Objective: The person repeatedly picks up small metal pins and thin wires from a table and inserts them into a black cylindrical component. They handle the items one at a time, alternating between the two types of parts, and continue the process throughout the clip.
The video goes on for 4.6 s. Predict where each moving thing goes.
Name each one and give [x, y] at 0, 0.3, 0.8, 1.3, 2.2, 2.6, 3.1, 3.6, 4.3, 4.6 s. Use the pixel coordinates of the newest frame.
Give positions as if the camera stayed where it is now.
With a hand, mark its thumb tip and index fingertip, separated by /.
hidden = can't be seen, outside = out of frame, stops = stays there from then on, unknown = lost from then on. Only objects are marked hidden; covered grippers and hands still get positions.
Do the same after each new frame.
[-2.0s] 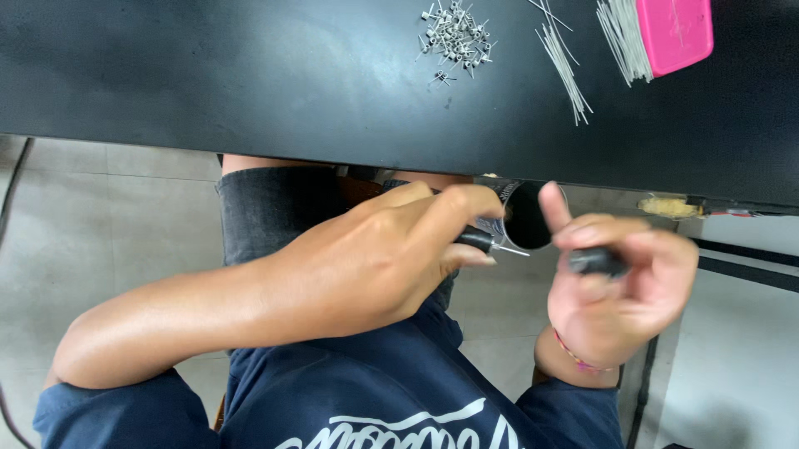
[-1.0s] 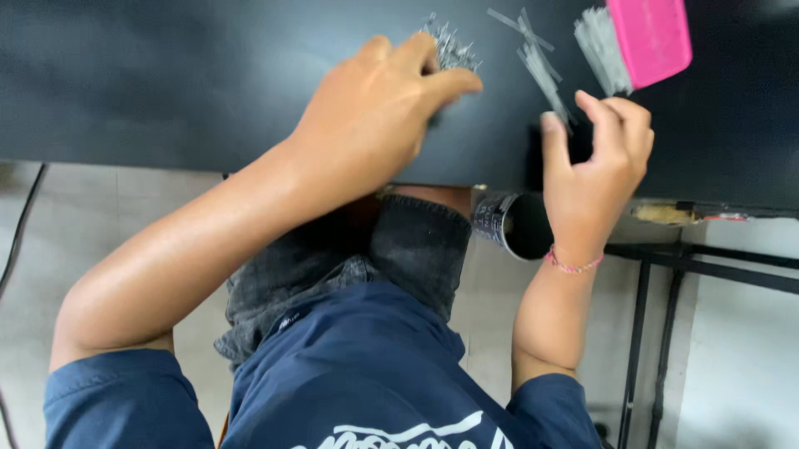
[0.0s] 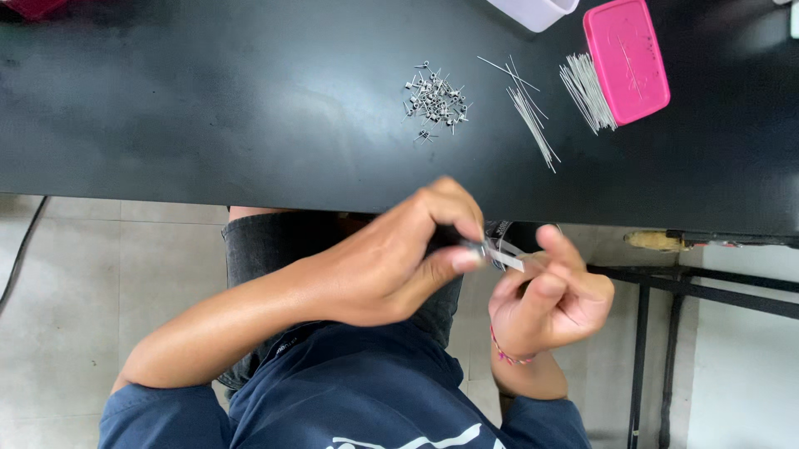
black-handled tool with metal rod: [474, 248] [483, 324] [488, 327] [479, 295] [470, 283] [454, 269] [435, 252] [459, 266] [445, 265] [439, 263]
black cylindrical winding tool: hidden hidden hidden hidden [533, 300] [507, 302] [506, 288] [510, 293] [516, 311] [511, 312]
thin metal wire: [517, 253] [514, 329] [513, 334] [509, 300] [502, 240] [493, 259] [477, 325] [522, 268] [515, 298] [512, 311]
left hand: [468, 260]/[472, 234] [467, 304]/[473, 297] [477, 315]/[478, 310] [472, 303]/[511, 295] [474, 289]/[492, 273] [462, 278]/[467, 287] [471, 254]/[469, 263] [456, 245]/[469, 266] [470, 262]/[465, 287] [471, 263]/[472, 277]
right hand: [551, 284]/[553, 278] [542, 340]/[544, 326] [531, 351]/[526, 341] [540, 271]/[534, 291] [523, 316]/[547, 300] [511, 275]/[507, 296] [546, 342]/[496, 232] [494, 300]/[515, 305] [498, 310]/[505, 274] [516, 347]/[511, 266]

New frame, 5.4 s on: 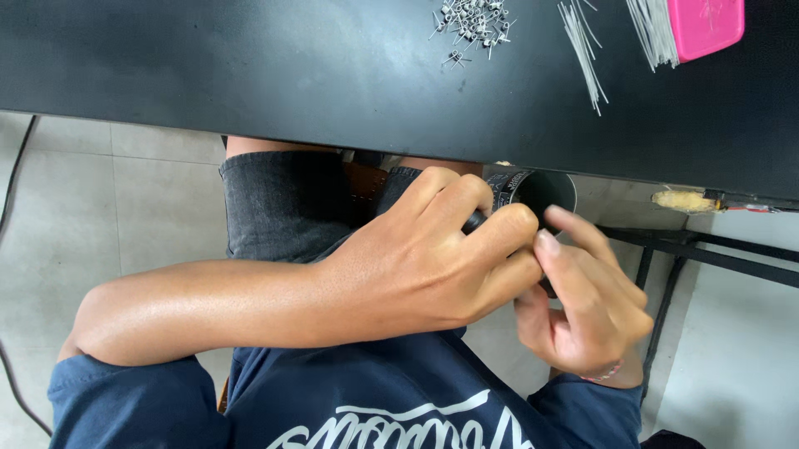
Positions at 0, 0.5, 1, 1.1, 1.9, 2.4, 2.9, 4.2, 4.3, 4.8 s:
black-handled tool with metal rod: [474, 222] [458, 208] [470, 226] [470, 222] [459, 215] [469, 225] hidden [468, 46] [475, 55] [505, 51]
black cylindrical winding tool: [547, 283] [536, 268] [543, 286] [545, 282] [544, 266] [547, 284] [551, 288] hidden hidden hidden
left hand: [504, 223]/[487, 258] [487, 205]/[490, 230] [511, 228]/[495, 257] [507, 223]/[499, 245] [495, 219]/[488, 252] [507, 223]/[497, 252] [536, 353]/[541, 275] [485, 77]/[461, 42] [488, 87]/[473, 55] [511, 94]/[522, 44]
right hand: [521, 274]/[542, 239] [514, 269]/[534, 284] [562, 300]/[548, 233] [517, 278]/[548, 229] [547, 282]/[597, 230] [517, 283]/[543, 225] [584, 259]/[514, 211] [611, 46]/[609, 66] [595, 47]/[601, 49] [604, 50]/[599, 70]

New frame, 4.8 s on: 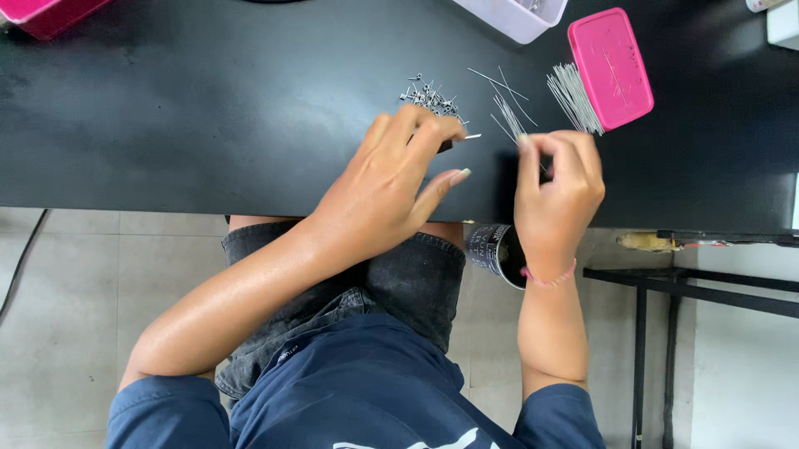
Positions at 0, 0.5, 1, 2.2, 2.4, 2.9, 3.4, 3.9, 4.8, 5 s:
black-handled tool with metal rod: [448, 143] [454, 229] [470, 347] [468, 285] [465, 285] [445, 281] [444, 270] [426, 257] [442, 277] [430, 265]
black cylindrical winding tool: hidden hidden hidden [537, 293] [531, 299] [511, 297] [502, 299] [501, 302] [515, 316] [510, 310]
thin metal wire: [527, 140] [511, 269] [499, 355] [504, 248] [500, 250] [494, 237] [474, 342] [483, 342] [501, 344] [501, 316]
left hand: [458, 173]/[459, 138] [454, 250]/[457, 222] [458, 325]/[458, 315] [477, 298]/[489, 281] [471, 296]/[484, 282] [462, 283]/[487, 276] [477, 268]/[460, 283] [453, 253]/[467, 272] [474, 276]/[474, 295] [460, 265]/[466, 280]
right hand: [528, 134]/[528, 148] [534, 286]/[537, 287] [524, 370]/[534, 361] [541, 307]/[558, 279] [527, 308]/[539, 287] [495, 313]/[527, 279] [521, 285]/[480, 300] [482, 317]/[510, 297] [521, 329]/[493, 263] [495, 329]/[515, 279]

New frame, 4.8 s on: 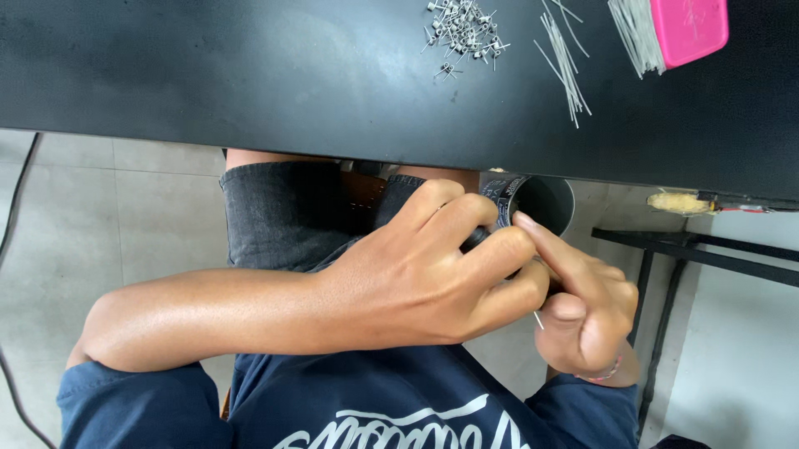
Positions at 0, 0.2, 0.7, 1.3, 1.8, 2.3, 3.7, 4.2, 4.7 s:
black-handled tool with metal rod: [474, 237] [460, 221] [468, 231] [456, 225] [462, 231] [459, 232] [443, 253] [455, 178] [444, 39]
thin metal wire: [538, 318] [539, 285] hidden hidden hidden hidden [534, 285] hidden hidden
left hand: [516, 238]/[513, 261] [500, 223]/[503, 242] [512, 239]/[515, 260] [494, 226]/[502, 243] [501, 234]/[499, 268] [514, 242]/[498, 261] [532, 305]/[546, 302] [463, 207]/[453, 162] [466, 66]/[428, 29]
right hand: [563, 303]/[528, 221] [527, 298]/[553, 242] [569, 269]/[549, 225] [524, 313]/[552, 233] [570, 272]/[564, 226] [554, 291]/[525, 212] [594, 274]/[525, 215] [578, 122]/[561, 118] [597, 59]/[599, 73]

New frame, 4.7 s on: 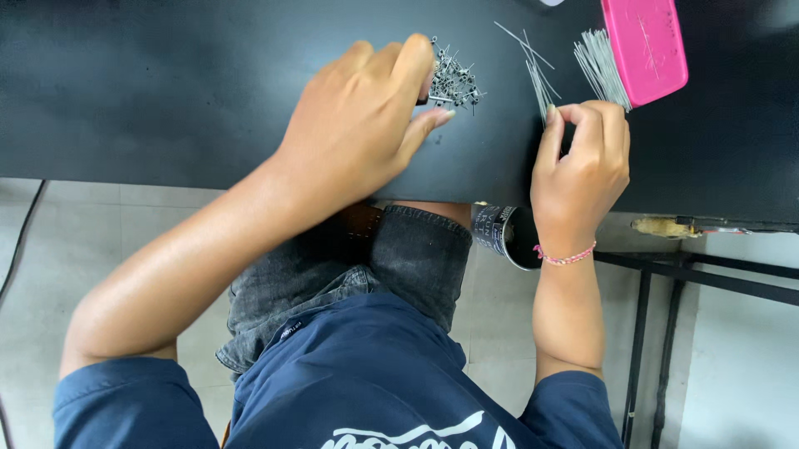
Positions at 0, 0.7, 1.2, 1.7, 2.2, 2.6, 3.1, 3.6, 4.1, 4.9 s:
black-handled tool with metal rod: [423, 99] [466, 239] [473, 326] [465, 318] [470, 276] [472, 287] [474, 283] [440, 250] [443, 256] [446, 265]
black cylindrical winding tool: hidden hidden [536, 344] [533, 303] [530, 265] [531, 299] [515, 296] [515, 284] [505, 295] [512, 302]
thin metal wire: hidden [524, 246] [513, 330] [513, 338] [512, 237] [508, 242] [502, 260] [482, 329] [491, 330] [505, 332]
left hand: [444, 118]/[408, 91] [462, 252]/[461, 235] [460, 311]/[463, 300] [465, 332]/[501, 332] [471, 287]/[501, 266] [476, 292]/[490, 281] [478, 278]/[489, 276] [478, 254]/[477, 252] [467, 248]/[492, 251] [480, 266]/[473, 283]
right hand: [561, 108]/[563, 120] [562, 270]/[554, 272] [549, 321]/[549, 332] [524, 344]/[529, 342] [550, 277]/[546, 261] [538, 304]/[534, 290] [529, 275]/[520, 293] [544, 318]/[514, 237] [493, 289]/[513, 295] [519, 313]/[496, 249]

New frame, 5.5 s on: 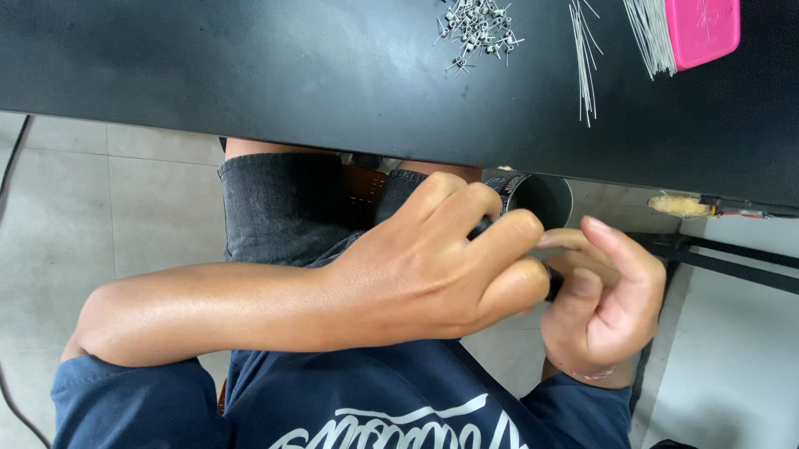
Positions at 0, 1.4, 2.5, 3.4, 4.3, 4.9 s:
black-handled tool with metal rod: [479, 227] [480, 231] [475, 230] [518, 246] outside [561, 83]
black cylindrical winding tool: [552, 283] [550, 295] hidden [571, 264] [597, 234] [615, 212]
thin metal wire: hidden hidden [522, 266] [533, 251] hidden hidden
thin metal wire: hidden hidden hidden hidden [587, 52] [565, 166]
left hand: [518, 239]/[494, 273] [513, 231]/[499, 264] [511, 234]/[523, 259] [504, 237]/[556, 210] [483, 34]/outside [556, 125]/[540, 136]
right hand: [583, 274]/[598, 226] [573, 303]/[558, 240] [578, 285]/[557, 242] [547, 283]/[641, 234] [598, 59]/[601, 74] [602, 188]/[583, 192]

